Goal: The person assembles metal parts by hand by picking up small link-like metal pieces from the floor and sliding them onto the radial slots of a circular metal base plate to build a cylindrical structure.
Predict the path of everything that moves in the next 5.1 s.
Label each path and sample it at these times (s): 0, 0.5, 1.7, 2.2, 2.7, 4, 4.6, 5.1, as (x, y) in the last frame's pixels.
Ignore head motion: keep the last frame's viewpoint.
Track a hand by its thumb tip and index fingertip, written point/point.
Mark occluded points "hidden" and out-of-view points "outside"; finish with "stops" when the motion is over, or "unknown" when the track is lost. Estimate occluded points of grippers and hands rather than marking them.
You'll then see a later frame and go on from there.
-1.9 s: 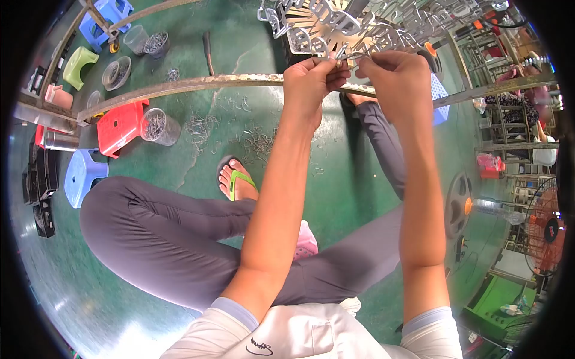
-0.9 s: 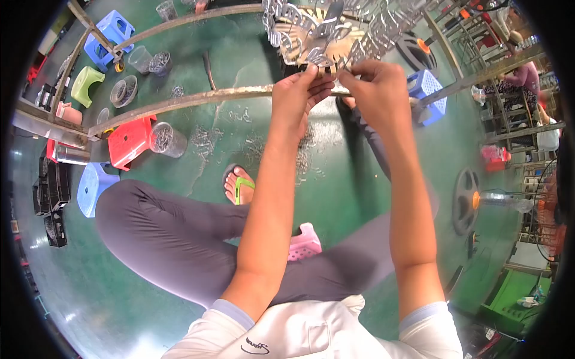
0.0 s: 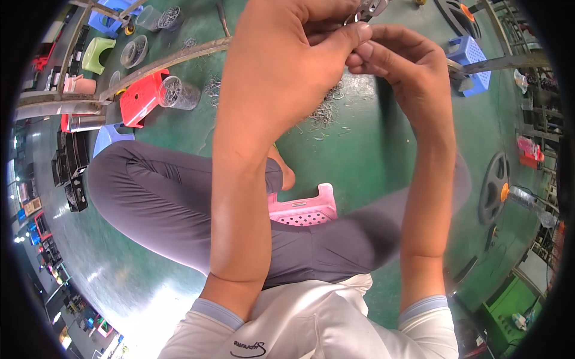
silver metal link: (367, 11) hidden outside outside outside outside hidden hidden
left hand: (375, 31)/(364, 22) (311, 10)/(295, 2) (276, 13)/(285, 8) (289, 27)/(284, 10) (308, 22)/(314, 5) (328, 31)/(325, 22) outside outside
right hand: (368, 45)/(358, 34) (342, 113)/(342, 111) (288, 114)/(291, 110) (291, 119)/(294, 115) (336, 59)/(345, 42) (335, 5)/(350, 12) outside outside

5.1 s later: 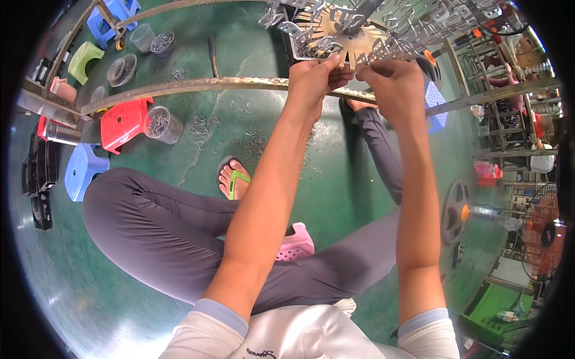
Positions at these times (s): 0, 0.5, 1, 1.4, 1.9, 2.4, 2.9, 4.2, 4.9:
cylindrical rack of metal links with slotted base plate: (355, 25) (366, 16) outside hidden hidden hidden hidden hidden hidden
silver metal link: hidden hidden (347, 53) (358, 62) (363, 55) (361, 52) (359, 55) hidden (344, 41)
left hand: (335, 54)/(343, 63) (339, 58)/(343, 64) (342, 66)/(352, 68) (340, 79)/(335, 94) (358, 71)/(349, 65) (364, 72)/(356, 66) (359, 69)/(355, 61) (335, 62)/(335, 50) (333, 62)/(331, 52)
right hand: (363, 67)/(368, 69) (371, 75)/(374, 76) (355, 63)/(354, 74) (358, 73)/(359, 80) (345, 82)/(352, 93) (496, 24)/(499, 22) unknown

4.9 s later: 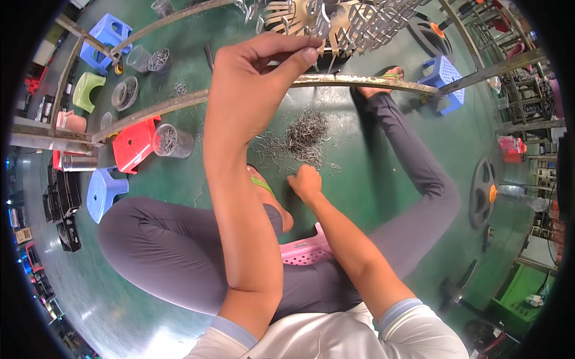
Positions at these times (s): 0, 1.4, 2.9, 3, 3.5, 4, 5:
cylindrical rack of metal links with slotted base plate: (337, 18) (337, 18) (354, 10) (356, 11) outside outside outside
silver metal link: (322, 29) (326, 43) hidden hidden hidden hidden hidden
silver metal link: hidden hidden hidden hidden hidden (332, 31) (355, 71)
left hand: (313, 56)/(311, 45) (321, 59)/(315, 55) (341, 40)/(346, 42) (341, 41)/(346, 42) (338, 46)/(344, 47) (320, 43)/(332, 54) (339, 73)/(343, 63)
right hand: (295, 178)/(300, 176) (330, 56)/(334, 51) (369, 55)/(375, 56) (370, 57)/(377, 59) (369, 62)/(386, 64) (342, 43)/(344, 44) (369, 83)/(363, 95)

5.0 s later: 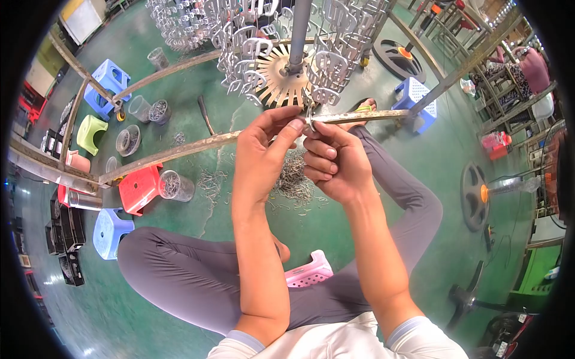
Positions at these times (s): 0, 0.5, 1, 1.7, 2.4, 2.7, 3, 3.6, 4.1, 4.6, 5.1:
silver metal link: (309, 117) (320, 117) (317, 111) hidden hidden (316, 126) (313, 120) (299, 113) (298, 120) (293, 112) (295, 117)
left hand: (296, 121)/(301, 112) (313, 130)/(320, 120) (312, 133)/(312, 118) (291, 120)/(287, 117) (299, 113)/(292, 103) (309, 121)/(302, 118) (302, 115)/(298, 113) (294, 109)/(291, 107) (299, 113)/(290, 111) stops
right hand: (321, 123)/(317, 133) (321, 143)/(314, 152) (323, 132)/(313, 138) (320, 138)/(321, 132) (294, 119)/(296, 110) (310, 130)/(312, 125) (312, 132)/(314, 123) (307, 123)/(309, 113) (319, 135)/(320, 129) (325, 185)/(331, 183) (315, 135)/(323, 128)

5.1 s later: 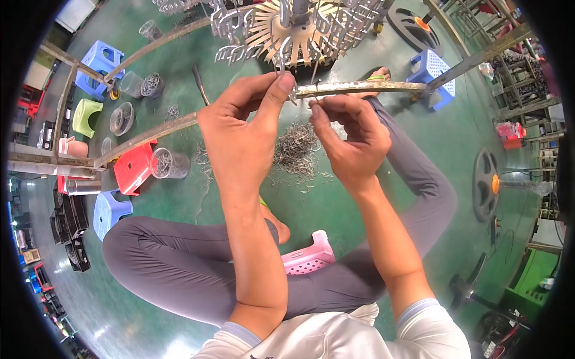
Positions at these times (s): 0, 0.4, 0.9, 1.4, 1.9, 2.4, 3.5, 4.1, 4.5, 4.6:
cylindrical rack of metal links with slotted base plate: (296, 25) (296, 25) (296, 25) (296, 25) outside (306, 5) (300, 11) (298, 11) outside outside
left hand: (291, 78)/(282, 77) (282, 84)/(275, 79) (277, 98)/(275, 90) (295, 75)/(283, 70) (290, 37)/(304, 43) (299, 44)/(306, 44) (296, 53)/(305, 53) (294, 51)/(301, 49) (292, 61)/(307, 57) (295, 63)/(307, 60)
right hand: (316, 110)/(326, 102) (295, 110)/(298, 96) (290, 93)/(294, 85) (301, 52)/(313, 57) (326, 42)/(332, 48) (327, 51)/(337, 56) (323, 57)/(337, 60) (325, 57)/(334, 60) (322, 72)/(339, 63) (303, 75)/(319, 61)

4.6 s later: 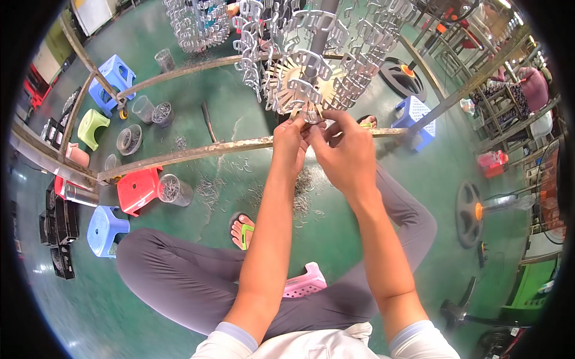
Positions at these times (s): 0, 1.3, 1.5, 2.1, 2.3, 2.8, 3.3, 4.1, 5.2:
cylindrical rack of metal links with slotted base plate: (314, 56) (301, 110) hidden hidden hidden hidden hidden hidden hidden
silver metal link: (311, 115) (306, 118) (298, 122) hidden hidden hidden hidden hidden hidden
left hand: (303, 114)/(312, 112) (305, 135)/(299, 128) (296, 136)/(290, 128) (287, 137)/(281, 129) (285, 139)/(280, 130) (280, 137)/(276, 130) (281, 137)/(278, 130) (284, 140)/(279, 132) (259, 142)/(256, 132)
right hand: (313, 125)/(324, 115) (331, 181)/(336, 176) (328, 201)/(328, 187) (305, 211)/(302, 207) (299, 221)/(299, 219) (301, 217)/(303, 216) (302, 210)/(304, 212) (309, 199)/(314, 199) (275, 209)/(274, 210)

